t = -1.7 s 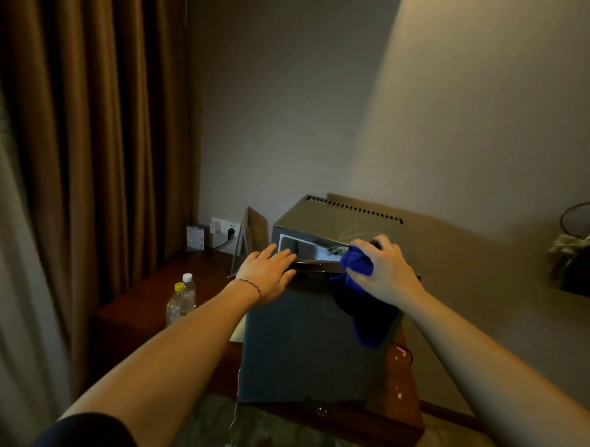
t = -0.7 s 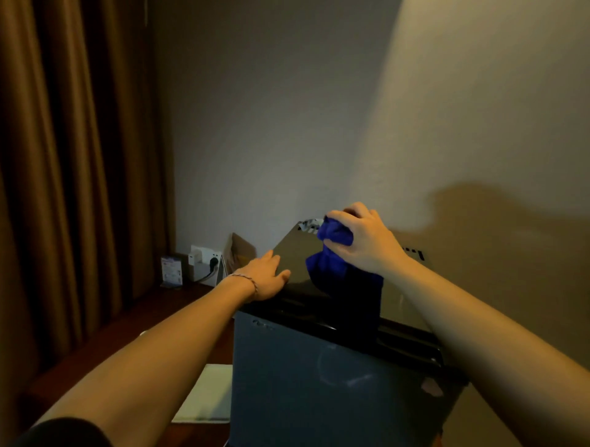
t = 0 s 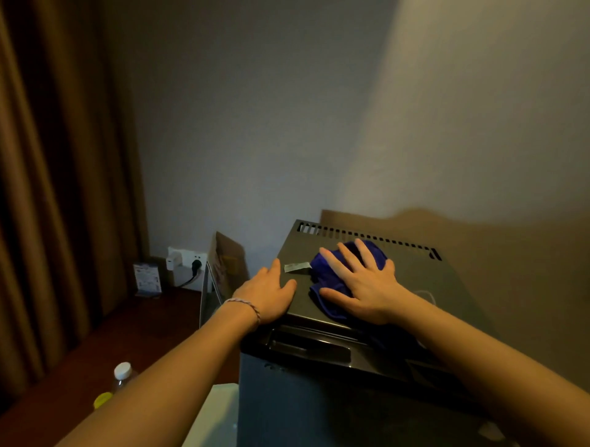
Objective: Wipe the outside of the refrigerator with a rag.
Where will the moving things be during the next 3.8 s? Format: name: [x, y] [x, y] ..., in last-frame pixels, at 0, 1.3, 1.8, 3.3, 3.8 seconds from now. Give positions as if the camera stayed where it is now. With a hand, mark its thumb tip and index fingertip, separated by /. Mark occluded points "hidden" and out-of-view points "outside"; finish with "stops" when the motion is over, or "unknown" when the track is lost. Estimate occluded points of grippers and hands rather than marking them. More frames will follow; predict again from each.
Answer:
blue rag: [348, 281] [320, 252] [318, 277] [320, 235] [313, 274]
left hand: [296, 278]/[278, 255] [279, 274]/[280, 279] [271, 276]/[271, 293] [270, 277]/[271, 295] [269, 265]/[278, 289]
right hand: [321, 290]/[321, 249] [293, 241]/[295, 226] [303, 283]/[295, 263] [306, 221]/[311, 212] [299, 270]/[295, 258]

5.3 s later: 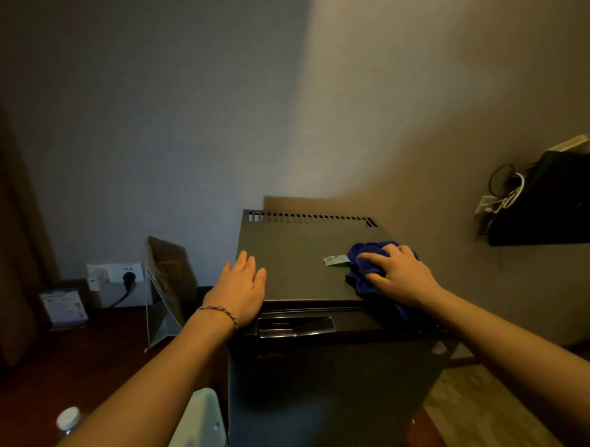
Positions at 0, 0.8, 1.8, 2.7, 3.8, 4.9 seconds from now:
blue rag: [380, 275] [363, 289] [344, 238] [348, 239] [362, 224] [404, 294]
left hand: [262, 269]/[252, 255] [260, 270]/[252, 257] [305, 254]/[281, 236] [306, 254]/[284, 235] [335, 245]/[326, 230] [304, 276]/[298, 256]
right hand: [364, 270]/[359, 252] [344, 287]/[338, 266] [323, 248]/[315, 230] [336, 255]/[326, 245] [340, 217]/[340, 212] [374, 296]/[366, 278]

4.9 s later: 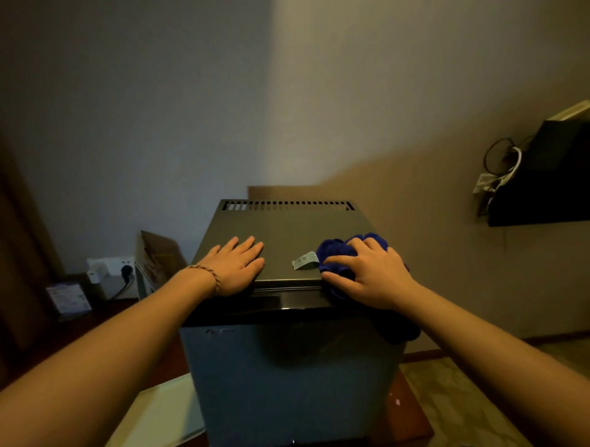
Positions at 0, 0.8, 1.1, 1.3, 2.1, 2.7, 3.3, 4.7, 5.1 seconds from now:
blue rag: [358, 272] [284, 286] [270, 298] [259, 297] [325, 305] [268, 306] [387, 306] [409, 283] [386, 257]
left hand: [262, 258]/[262, 240] [211, 266]/[211, 252] [212, 266]/[211, 253] [211, 266]/[211, 252] [216, 267]/[213, 252] [212, 266]/[212, 253] [214, 267]/[213, 252] [338, 262]/[319, 246] [337, 245]/[322, 232]
right hand: [325, 274]/[324, 258] [250, 300]/[254, 281] [244, 323]/[229, 288] [228, 323]/[212, 294] [288, 313]/[276, 289] [228, 324]/[217, 301] [360, 313]/[343, 290] [382, 270]/[367, 255] [362, 241]/[353, 230]

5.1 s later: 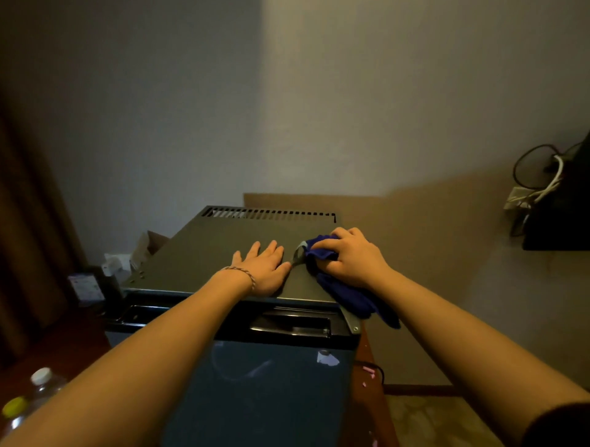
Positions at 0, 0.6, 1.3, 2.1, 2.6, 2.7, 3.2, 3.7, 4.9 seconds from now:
blue rag: [343, 278] [341, 259] [337, 231] [363, 261] [356, 259] [352, 252] [341, 257] [352, 321] [345, 257]
left hand: [289, 261]/[282, 245] [299, 243]/[296, 229] [315, 228]/[309, 217] [314, 237]/[312, 222] [320, 233]/[317, 222] [321, 231]/[318, 221] [328, 229]/[325, 218] [332, 229]/[326, 219] [336, 235]/[334, 223]
right hand: [316, 259]/[311, 246] [310, 274]/[314, 252] [324, 208]/[323, 209] [360, 258]/[349, 247] [355, 246]/[346, 241] [351, 234]/[340, 234] [347, 231]/[342, 231] [347, 310]/[340, 306] [345, 237]/[342, 233]

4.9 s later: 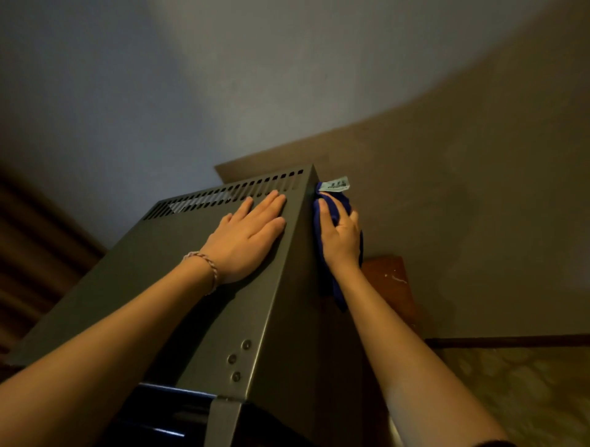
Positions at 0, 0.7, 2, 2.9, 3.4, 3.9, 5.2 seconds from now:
blue rag: [334, 230] [351, 342] [355, 260] [358, 408] [322, 342] [306, 291] [332, 215]
right hand: [324, 202]/[326, 194] [331, 328]/[338, 316] [342, 250]/[347, 249] [344, 392]/[341, 377] [308, 344]/[305, 312] [294, 294]/[294, 262] [321, 191]/[320, 184]

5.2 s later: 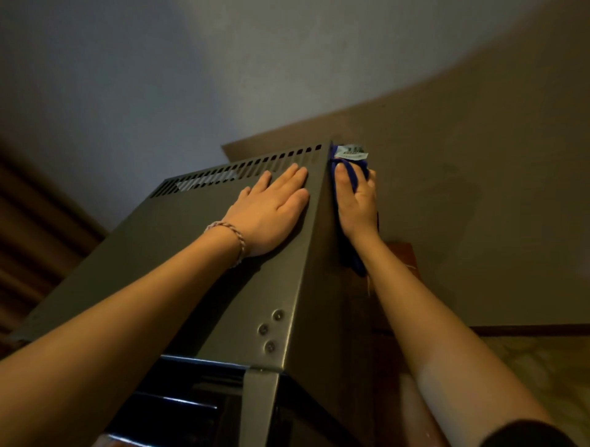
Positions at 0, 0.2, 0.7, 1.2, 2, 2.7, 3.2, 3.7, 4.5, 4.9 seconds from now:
blue rag: [350, 194] [357, 211] [352, 322] [370, 250] [380, 343] outside outside [61, 385] [26, 367] [26, 391]
left hand: [305, 188]/[307, 165] [305, 187]/[307, 165] [305, 188]/[307, 166] [310, 191]/[309, 165] [307, 188]/[306, 166] [238, 263]/[252, 224] [49, 333]/[81, 290] [13, 325]/[45, 298] outside/[38, 302] outside/[31, 302]
right hand: [341, 167]/[338, 161] [349, 189]/[352, 185] [340, 341]/[336, 313] [362, 241]/[363, 238] [372, 337]/[365, 329] outside/[324, 385] outside/[117, 365] outside/[36, 375] outside/[5, 375] outside/[37, 388]

